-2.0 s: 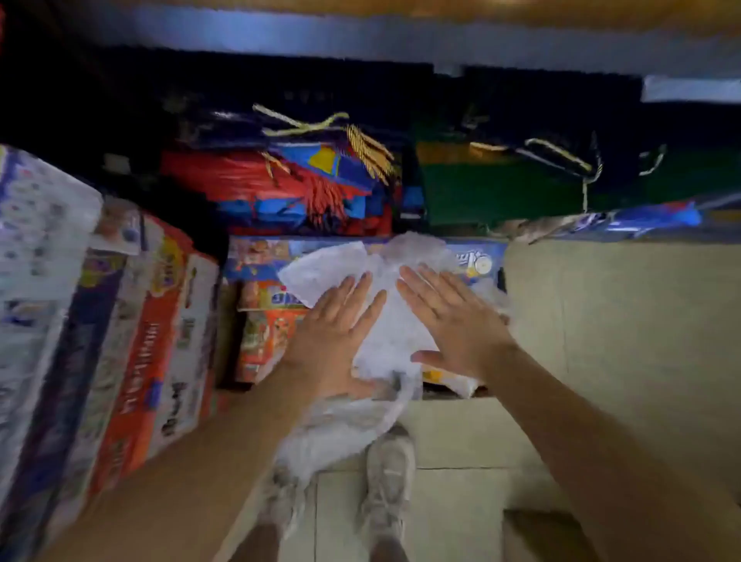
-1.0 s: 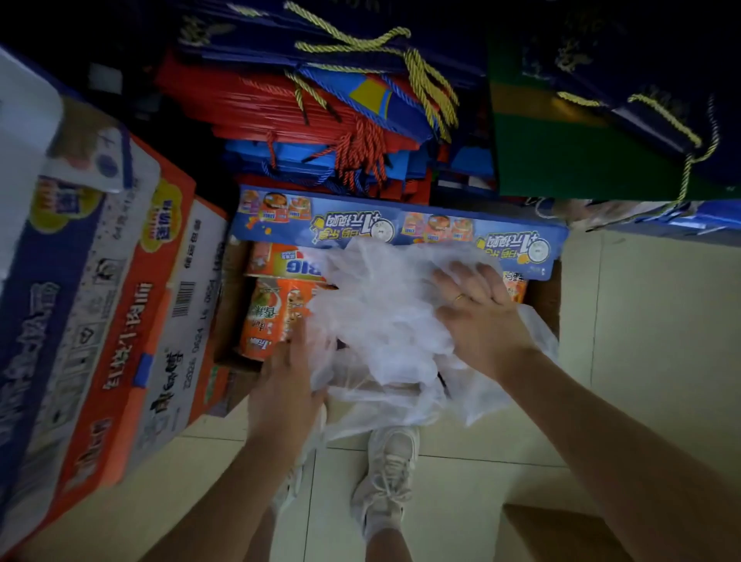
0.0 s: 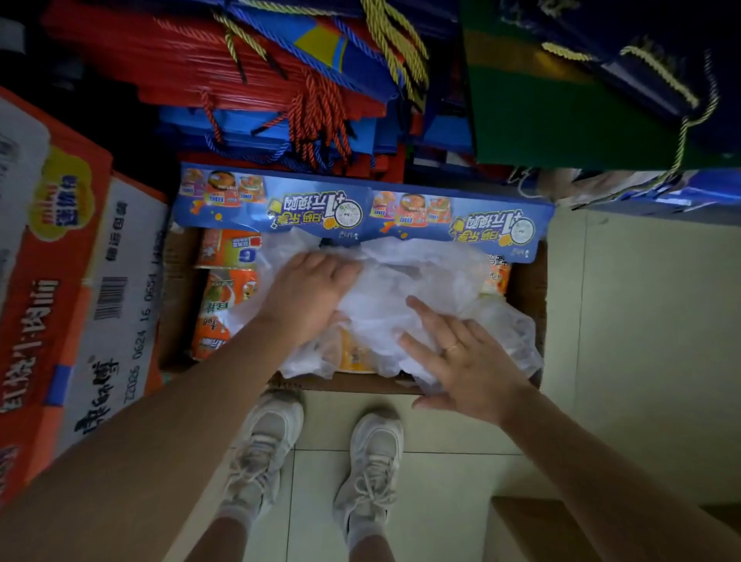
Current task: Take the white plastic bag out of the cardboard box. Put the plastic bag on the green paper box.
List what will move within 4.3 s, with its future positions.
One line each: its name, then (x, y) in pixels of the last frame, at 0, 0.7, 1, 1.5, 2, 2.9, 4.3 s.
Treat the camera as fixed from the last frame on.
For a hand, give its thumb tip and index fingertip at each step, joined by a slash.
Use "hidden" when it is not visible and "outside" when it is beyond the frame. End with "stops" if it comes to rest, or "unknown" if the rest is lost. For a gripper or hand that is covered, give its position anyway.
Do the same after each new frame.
white plastic bag: (480, 319) (487, 333) (409, 289) (407, 319) (462, 371) hidden hidden
bunch of crumpled white plastic bags: (336, 301) (343, 325) (314, 342) (306, 342) (294, 353) hidden hidden
left hand: (322, 328)/(348, 267) (337, 344)/(330, 289) (346, 334)/(338, 287) (290, 328)/(309, 299) (280, 370)/(275, 326) unknown
right hand: (417, 407)/(399, 319) (477, 353)/(538, 292) (384, 290)/(445, 235) (385, 323)/(373, 277) (464, 334)/(472, 316) unknown

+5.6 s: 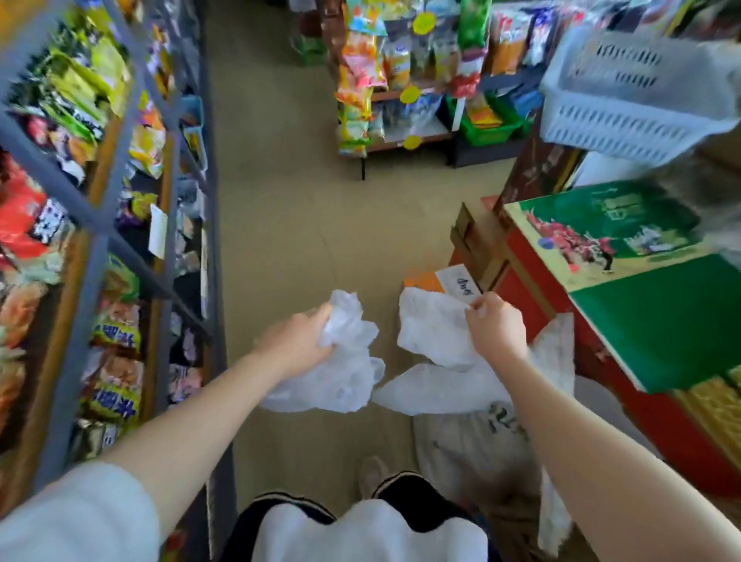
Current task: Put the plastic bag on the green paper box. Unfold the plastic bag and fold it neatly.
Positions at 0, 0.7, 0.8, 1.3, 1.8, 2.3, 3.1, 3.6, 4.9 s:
white plastic bag: (446, 359) (520, 224) (548, 220) (656, 233) (648, 230) (609, 257) (552, 205) (559, 171) (453, 183)
bunch of crumpled white plastic bags: (333, 365) (447, 181) (475, 171) (610, 193) (648, 165) (636, 221) (637, 227) stops
left hand: (332, 335)/(329, 313) (460, 154)/(468, 144) (492, 150)/(503, 138) (620, 179)/(644, 183) (635, 207)/(687, 198) (663, 243)/(692, 236) (609, 178)/(596, 179) (602, 108)/(598, 147) (473, 151)/(476, 150)
right hand: (476, 309)/(473, 307) (572, 205)/(573, 210) (604, 203)/(603, 212) (717, 223)/(715, 232) (695, 228)/(710, 243) (729, 257)/(720, 260) (658, 230)/(646, 249) (586, 176)/(574, 172) (477, 210)/(501, 209)

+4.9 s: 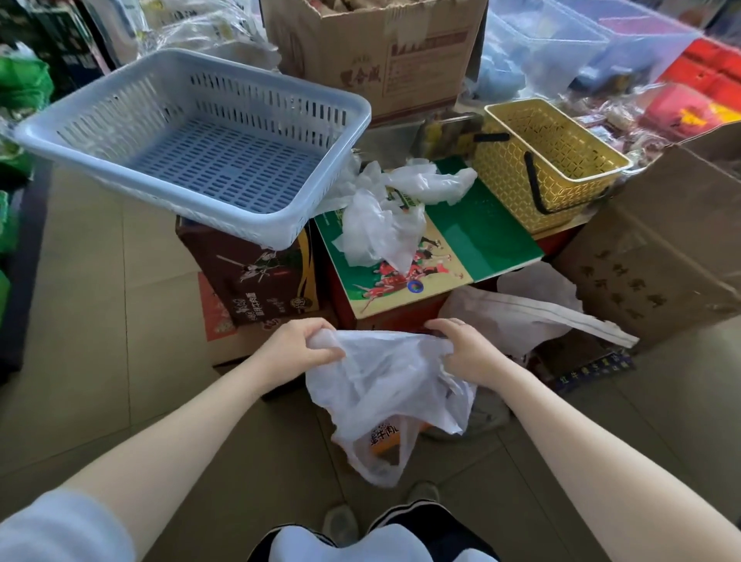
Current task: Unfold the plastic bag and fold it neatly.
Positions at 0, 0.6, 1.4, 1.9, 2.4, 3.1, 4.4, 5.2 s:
white plastic bag: (388, 388) (383, 393) (403, 343) (431, 323) (454, 351) (440, 335) (399, 341) (422, 340)
left hand: (347, 350)/(341, 346) (364, 343)/(359, 346) (401, 261)/(405, 276) (408, 287)/(412, 296) (447, 292)/(437, 261) (390, 289)/(386, 314) (402, 268)/(391, 301) (437, 270)/(428, 274)
right hand: (442, 358)/(422, 326) (405, 330)/(401, 333) (466, 309)/(463, 308) (460, 268)/(466, 277) (455, 298)/(454, 297) (465, 282)/(474, 295) (429, 273)/(425, 258) (445, 247)/(443, 251)

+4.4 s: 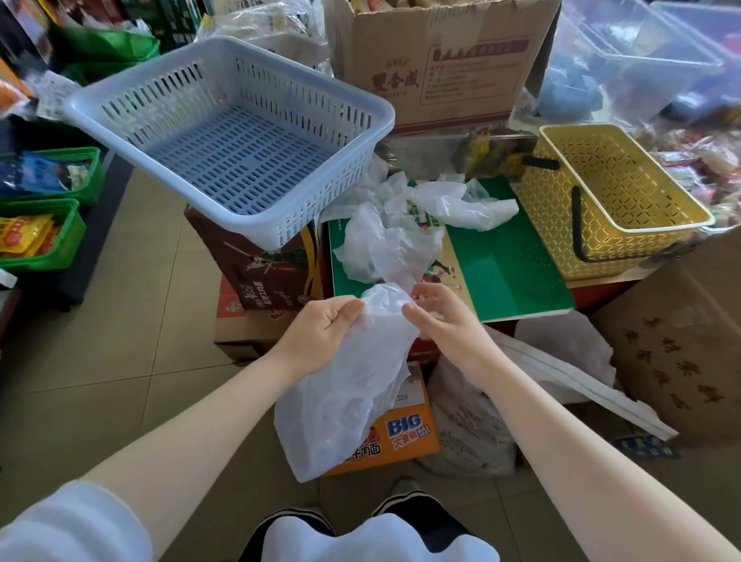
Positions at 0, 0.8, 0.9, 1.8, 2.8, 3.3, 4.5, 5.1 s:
white plastic bag: (345, 377) (369, 383) (374, 381) (349, 355) (335, 387) (335, 365) (410, 338) (445, 392)
left hand: (361, 301)/(348, 332) (403, 309)/(396, 311) (385, 298)/(385, 309) (301, 288)/(314, 300) (338, 311)/(334, 328) (330, 321)/(311, 324) (364, 258)/(378, 274) (451, 330)/(424, 322)
right hand: (399, 309)/(406, 290) (421, 284)/(418, 289) (449, 285)/(454, 280) (449, 336)/(456, 312) (348, 302)/(376, 314) (378, 293)/(373, 286) (430, 333)/(455, 338) (463, 328)/(471, 348)

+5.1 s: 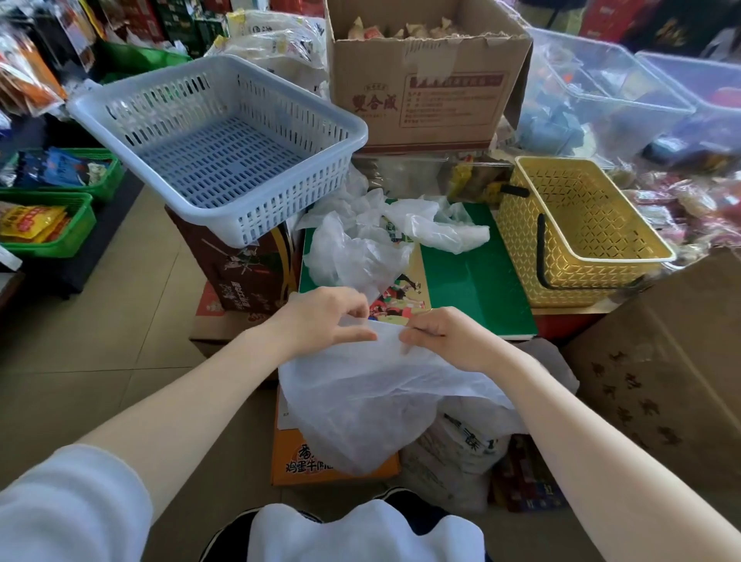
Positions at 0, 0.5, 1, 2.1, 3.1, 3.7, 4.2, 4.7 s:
white plastic bag: (370, 394) (390, 387) (403, 380) (366, 380) (380, 387) (408, 369) (412, 309) (395, 266)
left hand: (381, 332)/(361, 324) (339, 327)/(312, 329) (405, 357)/(398, 341) (390, 319)/(375, 348) (408, 304)/(399, 323) (377, 322)/(386, 332) (355, 217)/(358, 228) (343, 278)/(346, 281)
right hand: (398, 334)/(403, 354) (433, 355)/(463, 354) (405, 351)/(433, 356) (455, 294)/(452, 289) (435, 299)/(427, 271) (427, 325)/(424, 305) (442, 235)/(457, 254) (388, 234)/(392, 226)

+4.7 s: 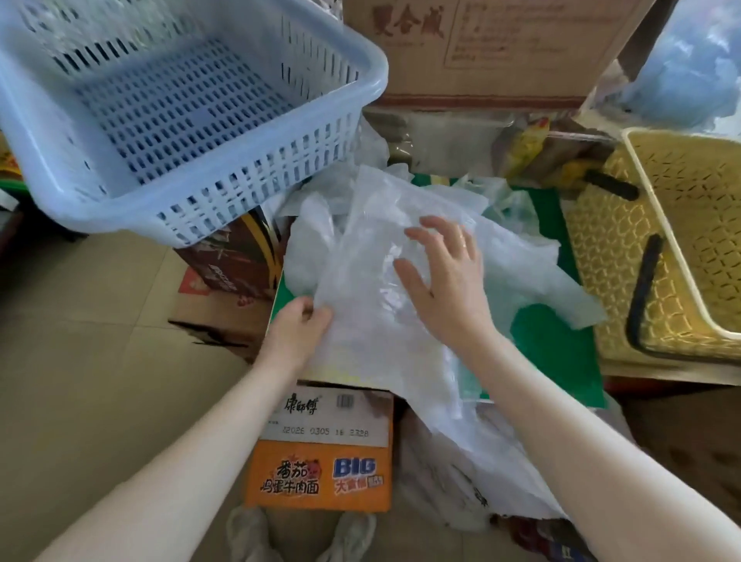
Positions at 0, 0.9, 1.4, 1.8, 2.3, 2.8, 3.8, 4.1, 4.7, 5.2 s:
white plastic bag: (405, 295) (338, 512) (177, 544) (187, 496) (175, 495) (232, 436) (275, 431) (272, 447) (305, 429) (211, 460)
left hand: (331, 301)/(334, 306) (350, 411)/(341, 305) (314, 393)/(344, 402) (263, 440)/(281, 419) (235, 363)/(245, 382) (228, 391)/(228, 377) (230, 392)/(243, 398) (301, 430)/(303, 396) (245, 435)/(218, 423) (226, 399)/(246, 388)
right hand: (398, 252)/(408, 234) (373, 392)/(381, 426) (264, 441)/(295, 356) (290, 412)/(322, 417) (290, 424)/(314, 417) (408, 360)/(400, 384) (407, 345)/(410, 393) (352, 347)/(365, 409) (462, 329)/(442, 358) (261, 405)/(274, 384)

